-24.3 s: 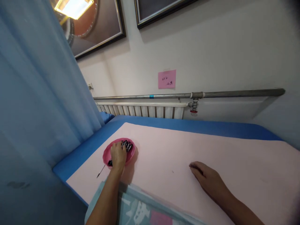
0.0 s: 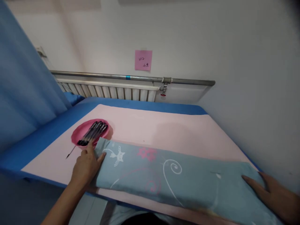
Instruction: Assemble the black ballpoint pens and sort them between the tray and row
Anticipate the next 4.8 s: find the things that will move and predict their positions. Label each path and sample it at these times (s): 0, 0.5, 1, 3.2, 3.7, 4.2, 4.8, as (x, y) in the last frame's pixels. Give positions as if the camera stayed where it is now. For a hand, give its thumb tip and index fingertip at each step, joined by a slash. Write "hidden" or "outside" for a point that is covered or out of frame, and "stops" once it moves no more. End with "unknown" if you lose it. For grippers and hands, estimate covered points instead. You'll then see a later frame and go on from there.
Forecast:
light blue cat-print cloth: (169, 178) (156, 174) (155, 176) (158, 181) stops
pink tray of black pens: (90, 133) (90, 133) (90, 133) (111, 129) (115, 127) stops
left hand: (104, 150)/(91, 141) (97, 154)/(87, 146) (128, 156)/(121, 140) (103, 135)/(104, 136) (150, 111)/(145, 110) (147, 124)/(147, 123) (121, 113)/(120, 113)

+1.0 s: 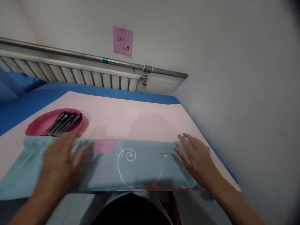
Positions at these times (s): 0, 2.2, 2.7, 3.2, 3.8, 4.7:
light blue cat-print cloth: (123, 165) (129, 169) stops
pink tray of black pens: (55, 124) (78, 119) (80, 117) stops
left hand: (86, 147)/(79, 130) (63, 126)/(64, 128) (119, 97)/(115, 97) (119, 113)/(120, 112) (87, 100)/(87, 101) (86, 104)/(83, 106)
right hand: (176, 147)/(177, 135) (173, 153)/(174, 143) (143, 105)/(143, 103) (137, 115)/(137, 115) stops

